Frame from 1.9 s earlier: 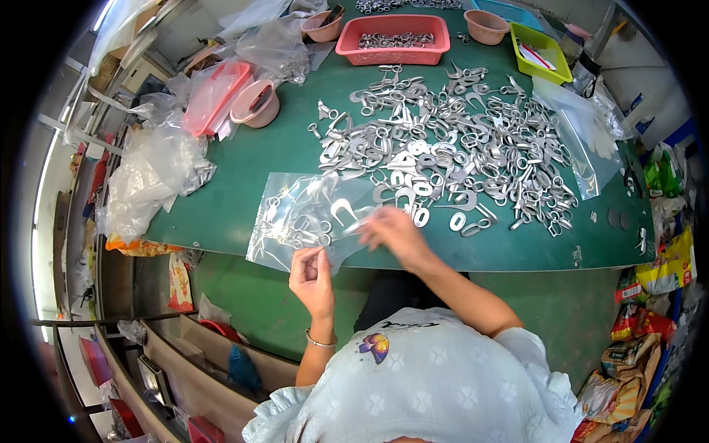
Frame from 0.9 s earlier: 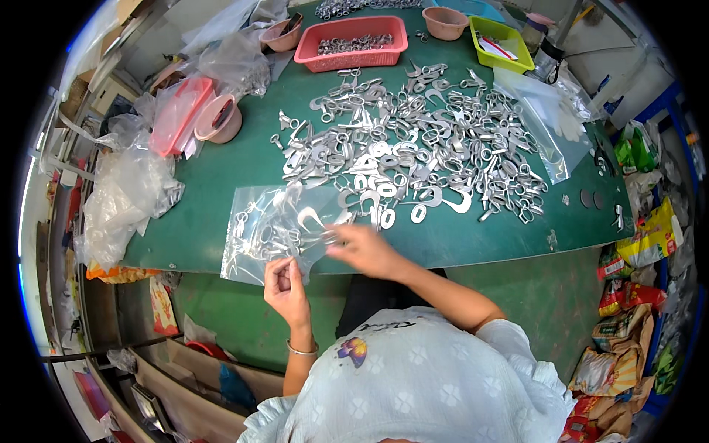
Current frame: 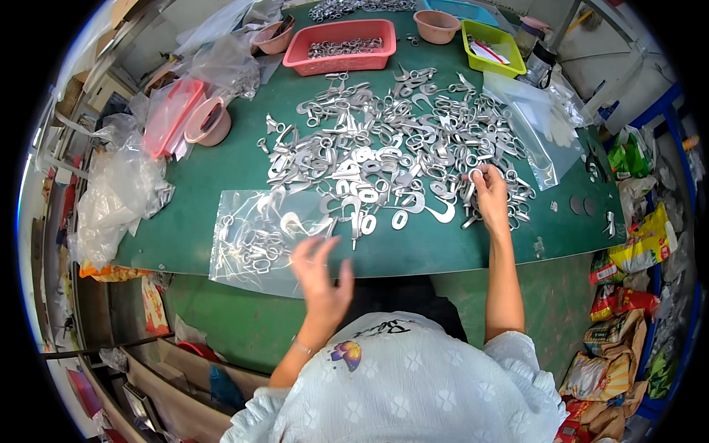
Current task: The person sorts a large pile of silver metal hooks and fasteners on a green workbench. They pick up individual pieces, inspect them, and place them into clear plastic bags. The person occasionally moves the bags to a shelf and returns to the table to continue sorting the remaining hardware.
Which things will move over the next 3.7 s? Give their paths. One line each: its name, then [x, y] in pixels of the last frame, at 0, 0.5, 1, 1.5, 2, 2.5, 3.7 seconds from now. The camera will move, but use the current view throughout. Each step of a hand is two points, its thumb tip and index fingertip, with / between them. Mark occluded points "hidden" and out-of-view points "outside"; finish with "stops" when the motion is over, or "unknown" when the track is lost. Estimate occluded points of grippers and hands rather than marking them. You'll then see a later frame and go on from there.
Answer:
clear plastic bag of metal parts: [266, 241] [266, 241] [266, 241] [252, 240] [229, 242] [221, 208] [245, 212]
silver ring-handled metal piece: [476, 176] [460, 181] [457, 187] [317, 226] [265, 230] hidden hidden
left hand: [347, 260]/[338, 236] [399, 203]/[397, 194] [365, 240]/[352, 219] [280, 264]/[278, 262] [236, 249]/[235, 247] [156, 202]/[159, 197] [197, 222]/[188, 213]
right hand: [474, 171]/[473, 170] [463, 175]/[461, 159] [450, 183]/[443, 183] [311, 211]/[305, 215] [259, 211]/[254, 215] [246, 195]/[259, 170] [259, 172]/[256, 172]

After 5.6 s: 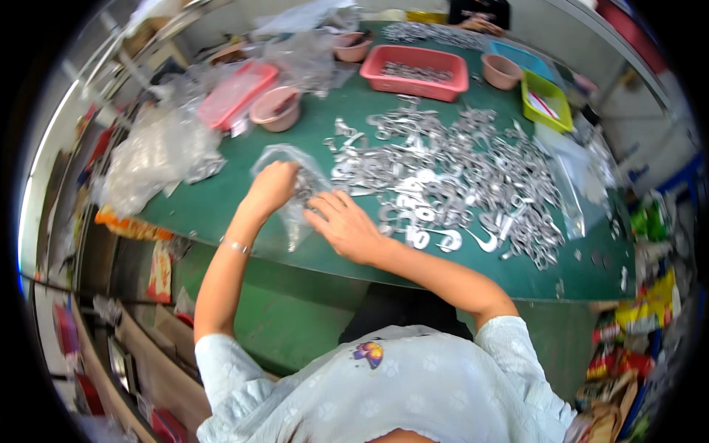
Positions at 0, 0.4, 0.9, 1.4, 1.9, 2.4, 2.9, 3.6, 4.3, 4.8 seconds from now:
clear plastic bag of metal parts: [292, 190] [294, 181] [295, 186] [304, 202] stops
silver ring-handled metal piece: hidden hidden [505, 209] [370, 215] hidden hidden hidden hidden hidden hidden
silver ring-handled metal piece: hidden hidden hidden hidden hidden hidden [512, 188] [459, 211] hidden hidden
bunch of silver ring-handled pieces: hidden hidden hidden hidden hidden hidden hidden hidden [548, 257] [534, 255]
left hand: [293, 175]/[294, 173] [327, 218]/[321, 194] [311, 240]/[318, 228] [317, 264]/[324, 252] [326, 256]/[330, 244] [458, 239]/[470, 214] [440, 246]/[446, 227] [294, 230]/[270, 218] [294, 238]/[264, 231] [298, 237]/[272, 226]
right hand: [328, 227]/[319, 218] [489, 210]/[495, 201] [496, 207]/[497, 203] [382, 215]/[374, 205] [484, 204]/[494, 183] [495, 227]/[497, 216] [510, 189]/[511, 191] [459, 219]/[456, 207] [548, 257]/[548, 256] [524, 260]/[531, 254]

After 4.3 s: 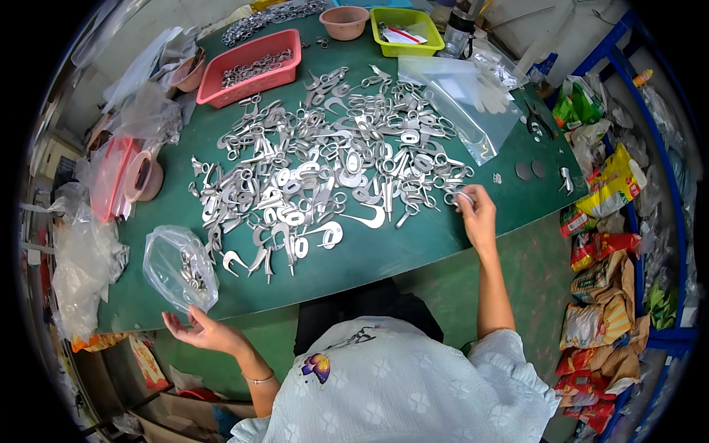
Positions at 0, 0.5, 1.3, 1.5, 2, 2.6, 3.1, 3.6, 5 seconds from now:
clear plastic bag of metal parts: [182, 269] [181, 268] [186, 261] [189, 262] [185, 267] [187, 265] [187, 266] [188, 266] [198, 259]
bunch of silver ring-handled pieces: [459, 197] [440, 202] [367, 214] [205, 250] hidden hidden hidden hidden hidden
left hand: [187, 308]/[165, 313] [192, 303]/[170, 304] [199, 292]/[172, 290] [204, 295]/[171, 289] [196, 298]/[167, 294] [195, 292]/[168, 289] [194, 291]/[167, 289] [193, 288]/[166, 286] [192, 278]/[167, 272]
right hand: [458, 197]/[458, 195] [431, 212]/[436, 203] [377, 212]/[367, 206] [220, 246]/[220, 237] [427, 200]/[423, 181] [428, 172]/[435, 166] [436, 162]/[445, 153] [421, 159]/[425, 157] [357, 141]/[354, 139]

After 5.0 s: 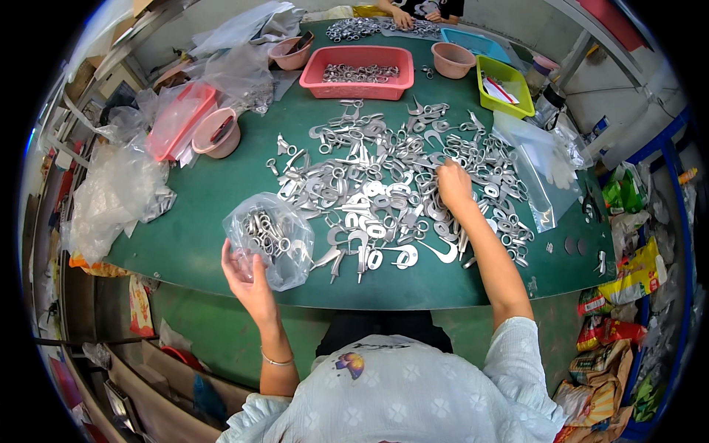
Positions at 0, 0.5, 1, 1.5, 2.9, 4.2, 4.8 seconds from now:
silver ring-handled metal piece: [439, 169] [266, 242] hidden hidden hidden hidden hidden
right hand: [443, 178]/[441, 175] [287, 233]/[290, 226] [409, 168]/[411, 165] [417, 167]/[416, 165] [293, 222]/[295, 215] [319, 212]/[320, 208] [403, 151]/[401, 139]

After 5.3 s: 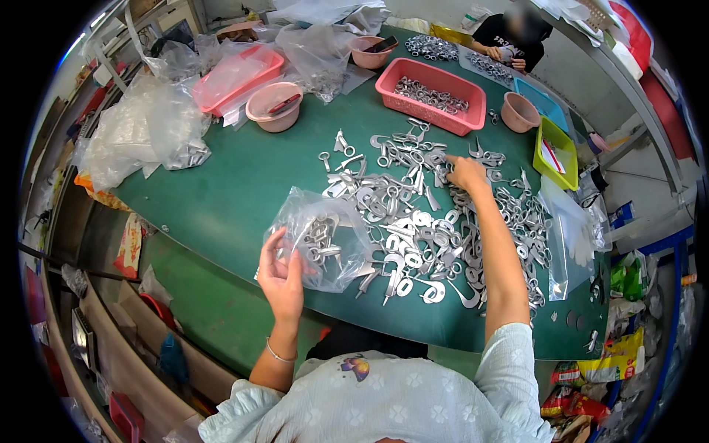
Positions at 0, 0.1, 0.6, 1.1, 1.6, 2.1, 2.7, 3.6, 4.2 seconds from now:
silver ring-handled metal piece: hidden [449, 167] [450, 178] [317, 234] hidden hidden hidden hidden hidden
right hand: [453, 173]/[451, 160] [455, 174]/[452, 162] [446, 189]/[451, 183] [311, 235]/[312, 224] [395, 197]/[405, 192] [397, 192]/[395, 190] [340, 251]/[324, 238] [356, 179]/[352, 173] [394, 186]/[390, 189]

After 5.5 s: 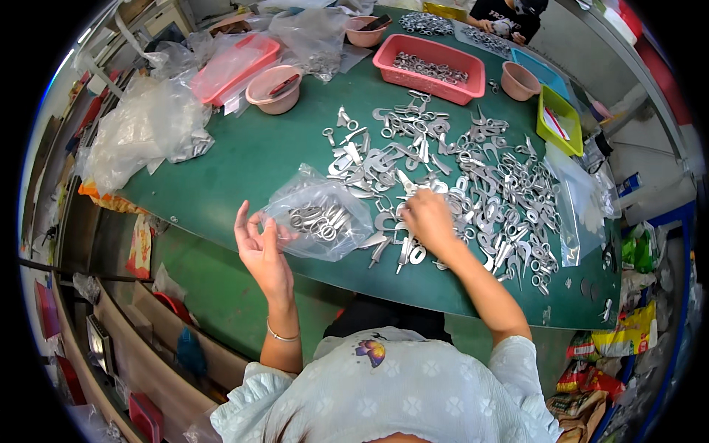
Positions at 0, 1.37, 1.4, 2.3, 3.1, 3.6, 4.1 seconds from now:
clear plastic bag of metal parts: [316, 217] [329, 218] [330, 218] [327, 219] [332, 220] [331, 221] [329, 215]
silver ring-handled metal piece: hidden [462, 191] [464, 191] [448, 204] hidden hidden hidden
silver ring-handled metal piece: hidden hidden hidden hidden [530, 193] [515, 167] [312, 219]
left hand: [269, 221]/[248, 204] [293, 224]/[276, 204] [293, 224]/[276, 204] [287, 225]/[274, 206] [293, 227]/[279, 209] stops
right hand: [405, 212]/[410, 206] [462, 196]/[465, 193] [464, 194]/[466, 190] [457, 211]/[457, 207] [525, 195]/[525, 193] [511, 175]/[512, 176] [321, 231]/[321, 222]

